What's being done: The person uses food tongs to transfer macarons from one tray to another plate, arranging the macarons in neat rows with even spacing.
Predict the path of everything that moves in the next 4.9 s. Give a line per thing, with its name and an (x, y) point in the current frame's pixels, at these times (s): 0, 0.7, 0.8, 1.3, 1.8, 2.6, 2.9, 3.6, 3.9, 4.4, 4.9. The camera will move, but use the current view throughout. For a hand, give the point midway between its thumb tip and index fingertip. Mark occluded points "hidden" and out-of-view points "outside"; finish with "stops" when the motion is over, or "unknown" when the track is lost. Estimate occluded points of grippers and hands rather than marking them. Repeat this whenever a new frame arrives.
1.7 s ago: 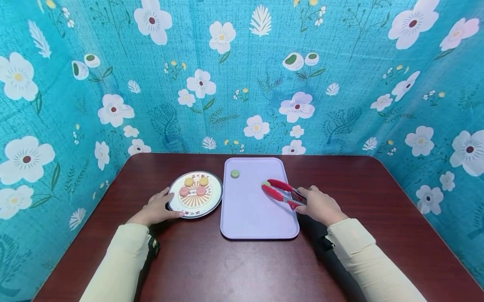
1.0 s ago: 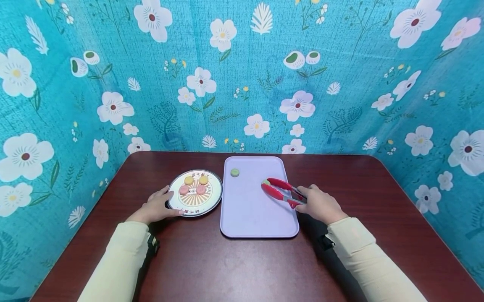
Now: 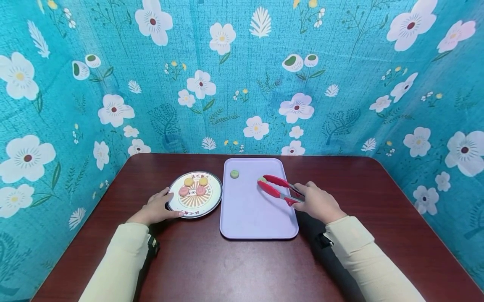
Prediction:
red food tongs: (279, 189) (272, 185) (271, 185) (269, 184) (262, 184) (254, 183) (251, 184) (245, 184) (242, 184) (238, 186) (233, 187)
green macaron: (262, 180) (255, 177) (254, 176) (251, 177) (244, 176) (235, 176) (232, 176) (226, 176) (223, 177) (219, 179) (215, 181)
right hand: (299, 198) (292, 195) (291, 194) (289, 193) (282, 193) (273, 193) (270, 193) (264, 193) (262, 194) (257, 195) (252, 195)

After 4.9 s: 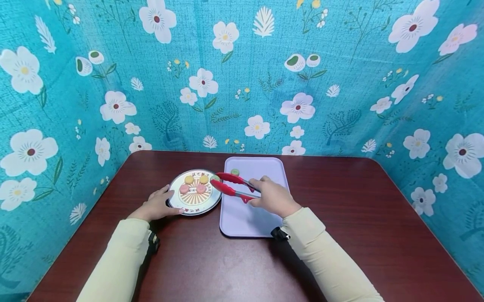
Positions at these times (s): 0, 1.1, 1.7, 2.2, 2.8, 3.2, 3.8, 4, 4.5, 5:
red food tongs: (234, 185) (223, 190) (219, 191) (216, 193) (210, 196) (207, 198) (203, 200) (202, 200) (200, 200) (198, 201)
green macaron: (216, 179) (204, 184) (200, 185) (197, 187) (192, 191) (189, 193) (185, 195) (184, 195) (182, 197) (181, 197)
right hand: (253, 194) (241, 198) (237, 199) (234, 200) (230, 202) (226, 202) (222, 204) (221, 205) (218, 206) (216, 206)

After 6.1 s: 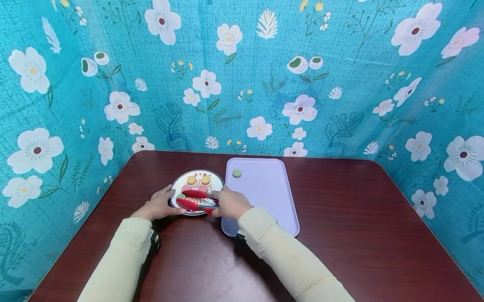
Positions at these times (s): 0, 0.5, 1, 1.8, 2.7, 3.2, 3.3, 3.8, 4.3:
red food tongs: (198, 200) (198, 200) (197, 200) (197, 200) (201, 201) (204, 197) (205, 197) (209, 195) (214, 190)
right hand: (215, 205) (214, 204) (213, 204) (213, 204) (218, 206) (221, 202) (222, 201) (227, 200) (233, 197)

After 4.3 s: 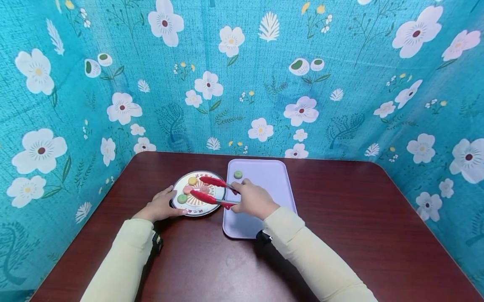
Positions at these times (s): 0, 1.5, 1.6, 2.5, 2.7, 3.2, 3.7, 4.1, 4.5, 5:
red food tongs: (216, 191) (232, 188) (233, 188) (248, 180) (249, 179) (254, 177) stops
right hand: (235, 198) (251, 194) (252, 194) (265, 188) (267, 187) stops

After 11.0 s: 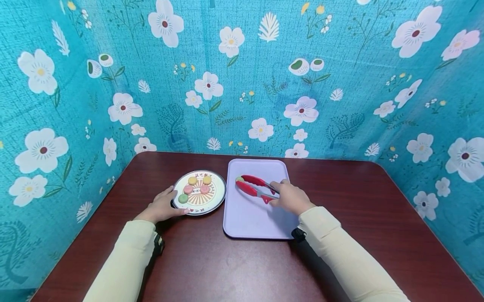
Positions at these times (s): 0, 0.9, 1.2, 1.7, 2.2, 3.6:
red food tongs: (257, 188) (254, 192) (252, 192) (250, 194) (249, 195) (240, 199)
green macaron: (240, 180) (236, 184) (234, 185) (231, 186) (229, 186) (220, 191)
right hand: (274, 195) (272, 200) (270, 201) (269, 204) (267, 205) (258, 208)

